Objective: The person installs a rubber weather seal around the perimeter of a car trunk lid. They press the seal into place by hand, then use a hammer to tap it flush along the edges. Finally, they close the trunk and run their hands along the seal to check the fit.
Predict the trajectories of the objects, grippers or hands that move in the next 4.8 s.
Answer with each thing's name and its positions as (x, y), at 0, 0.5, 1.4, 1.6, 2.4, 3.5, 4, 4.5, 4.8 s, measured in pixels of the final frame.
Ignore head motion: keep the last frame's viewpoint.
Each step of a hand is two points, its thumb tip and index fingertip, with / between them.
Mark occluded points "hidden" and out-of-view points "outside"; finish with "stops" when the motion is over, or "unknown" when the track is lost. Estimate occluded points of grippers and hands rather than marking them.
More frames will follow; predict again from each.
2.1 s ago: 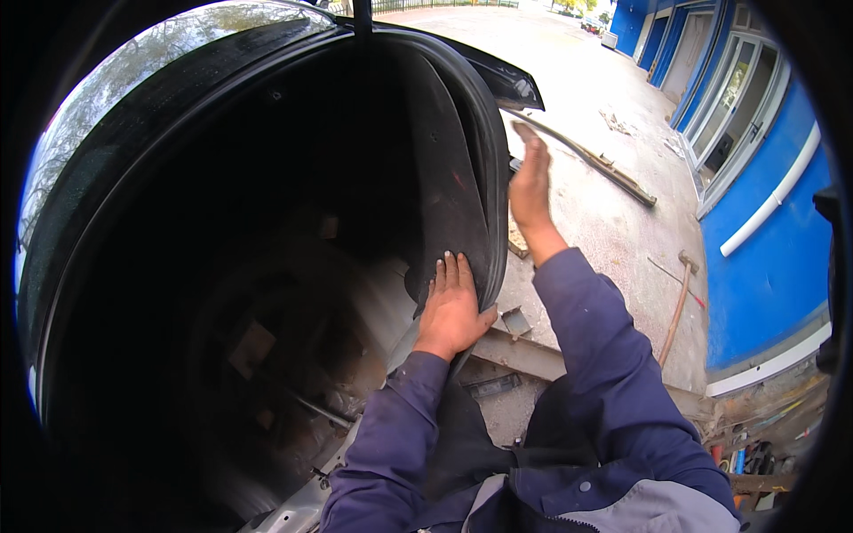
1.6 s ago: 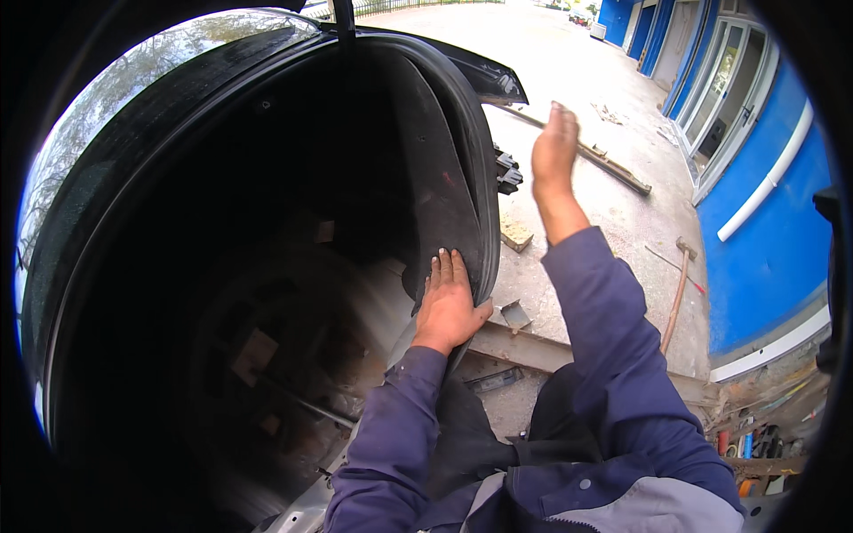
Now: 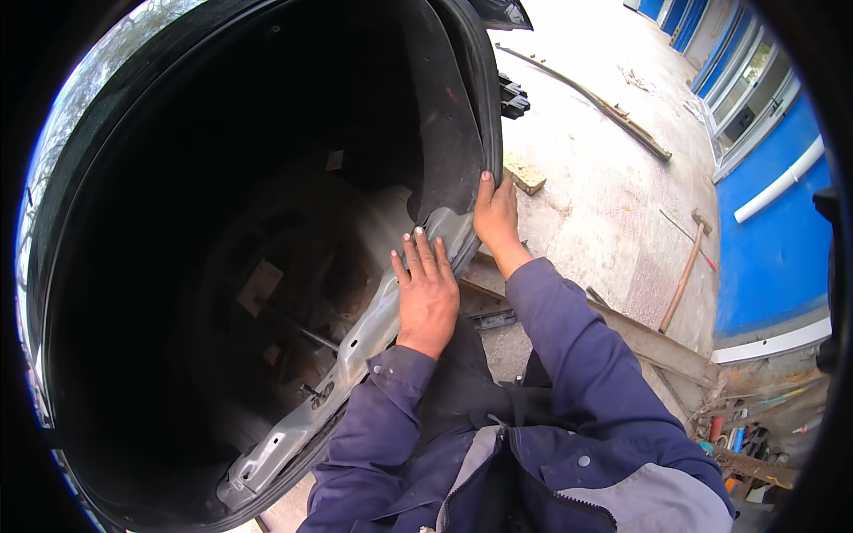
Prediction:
left hand: (438, 279)/(434, 239) (438, 279)/(431, 240) (438, 276)/(431, 236) (439, 279)/(427, 234) (438, 278)/(429, 235) (406, 313)/(395, 277) (402, 310)/(392, 272) stops
right hand: (483, 175)/(493, 176) (484, 175)/(495, 175) (540, 176)/(564, 167) (498, 170)/(523, 157) (518, 155)/(547, 145) (473, 170)/(505, 153) (454, 201)/(475, 168) (416, 223)/(421, 191) (414, 241)/(413, 211)

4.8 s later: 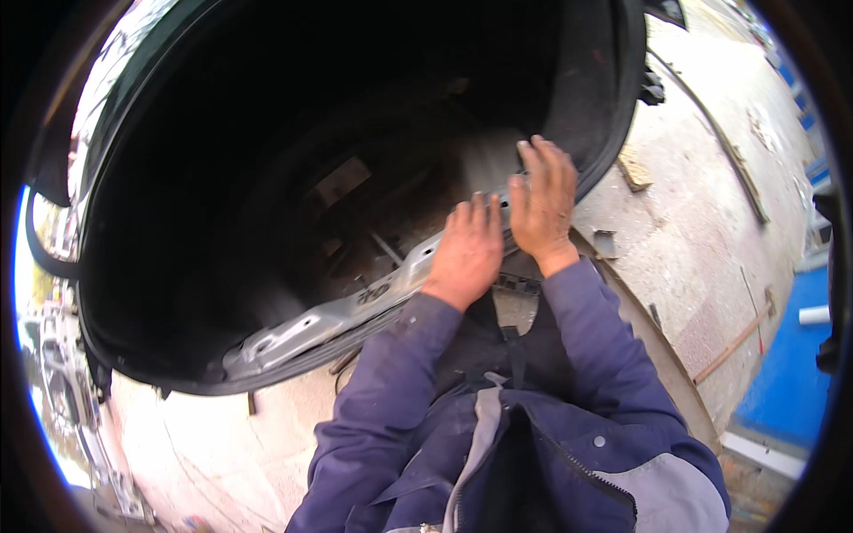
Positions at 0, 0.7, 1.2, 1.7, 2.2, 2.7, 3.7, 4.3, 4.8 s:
left hand: (488, 236)/(489, 197) (405, 297)/(402, 261) (411, 308)/(403, 265) (412, 313)/(400, 269) (421, 307)/(399, 265) (434, 301)/(406, 273) (299, 325)/(291, 329) (281, 339)/(284, 352) (294, 334)/(280, 317)
right hand: (522, 178)/(530, 149) (500, 180)/(512, 186) (503, 184)/(513, 185) (505, 186)/(513, 188) (462, 236)/(461, 206) (429, 236)/(438, 222) (446, 239)/(452, 229) (430, 236)/(446, 233) (435, 241)/(445, 231)

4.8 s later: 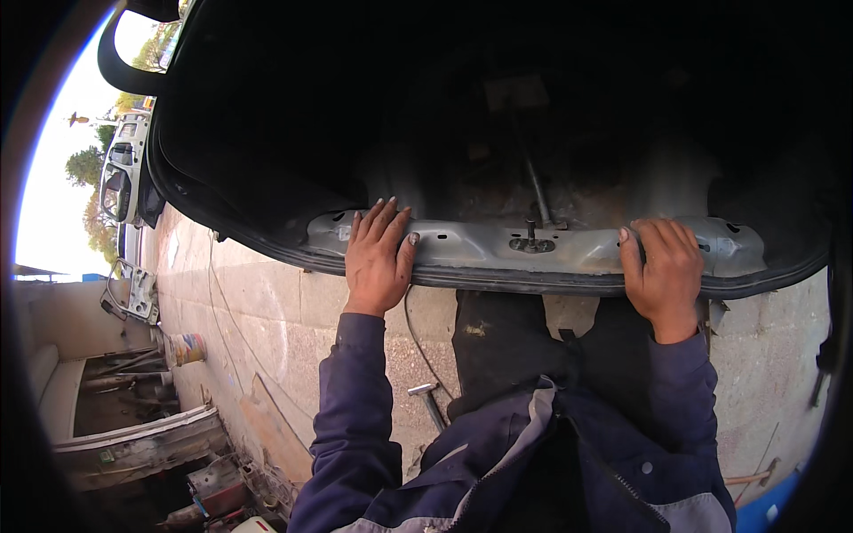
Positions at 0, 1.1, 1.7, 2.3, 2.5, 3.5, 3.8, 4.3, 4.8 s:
left hand: (410, 235)/(402, 207) (480, 270)/(467, 227) (503, 280)/(507, 228) (510, 291)/(516, 232) (509, 290)/(514, 233) (509, 274)/(514, 234) (538, 280)/(529, 210) (559, 275)/(554, 237) (559, 275)/(551, 244)
right hand: (625, 233)/(637, 227) (621, 225)/(633, 222) (571, 250)/(593, 229) (574, 262)/(590, 231) (575, 256)/(591, 235) (573, 246)/(587, 238) (575, 243)/(587, 237) (736, 278)/(753, 245) (772, 309)/(778, 267)

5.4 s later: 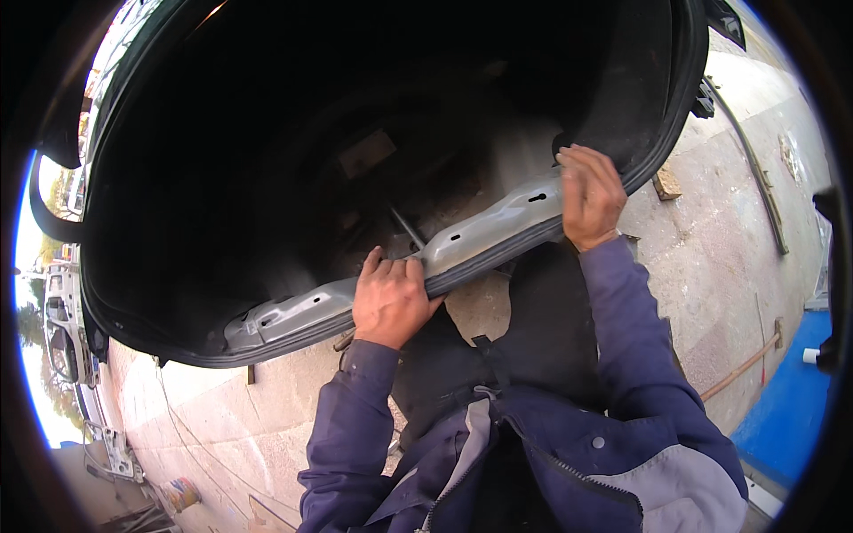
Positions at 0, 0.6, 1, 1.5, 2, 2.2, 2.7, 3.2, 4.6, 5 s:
metal-handled hammer: (405, 225) (405, 225) (412, 227) (426, 224) (363, 144) (282, 197) (273, 324) (265, 312) (460, 331) (459, 330)
left hand: (437, 293)/(413, 266) (394, 287)/(373, 285) (399, 292)/(381, 292) (402, 286)/(385, 299) (392, 275)/(376, 293) (361, 272)/(352, 282) (358, 267)/(351, 266) (352, 265)/(350, 262) (345, 268)/(346, 276) (340, 270)/(341, 277)
right hand: (581, 172)/(574, 162) (449, 143)/(448, 136) (413, 211)/(413, 208) (412, 219)/(414, 218) (378, 146)/(373, 135) (349, 176)/(335, 164) (299, 304)/(288, 283) (278, 305)/(285, 269) (485, 358)/(494, 336) (478, 360)/(499, 342)

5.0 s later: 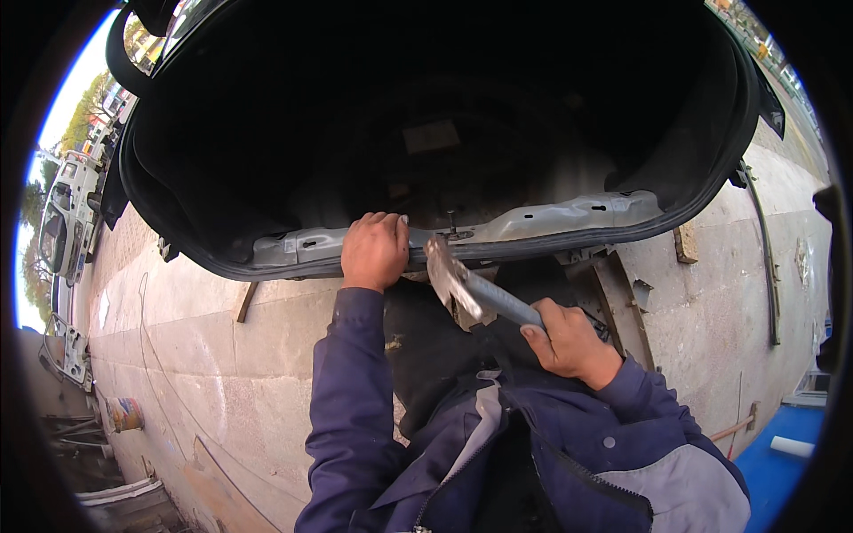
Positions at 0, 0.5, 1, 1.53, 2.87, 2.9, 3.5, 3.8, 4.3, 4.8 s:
metal-handled hammer: (504, 302) (528, 346) (552, 310) (585, 322) (679, 289) (684, 287) (699, 234) (709, 217) (738, 207) (750, 160)
left hand: (402, 219)/(398, 227) (414, 218)/(402, 223) (461, 232)/(431, 216) (523, 256)/(508, 197) (580, 242)/(566, 189) (580, 242)/(566, 189) (581, 242)/(567, 187) stops
right hand: (518, 332)/(539, 321) (539, 350)/(555, 333) (559, 335)/(574, 329) (584, 340)/(591, 335) (679, 289)/(650, 293) (683, 288)/(654, 289) (709, 232)/(679, 241) (725, 220)/(693, 227) (746, 202)/(716, 209) (763, 149)/(742, 164)

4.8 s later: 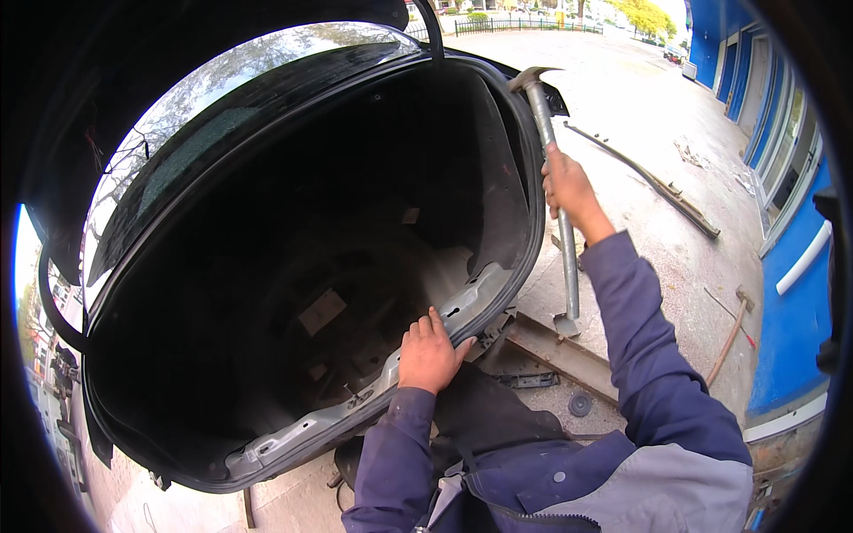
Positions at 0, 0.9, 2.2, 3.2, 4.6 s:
metal-handled hammer: (552, 163) (555, 95) (548, 98) (537, 101) (532, 108)
left hand: (470, 340)/(430, 308) (472, 338)/(431, 307) (475, 338)/(432, 307) (476, 251)/(455, 210) (512, 139)/(502, 109)
right hand: (556, 142)/(549, 171) (534, 63)/(540, 96) (521, 68)/(534, 96) (503, 93)/(521, 100) (499, 95)/(517, 105)

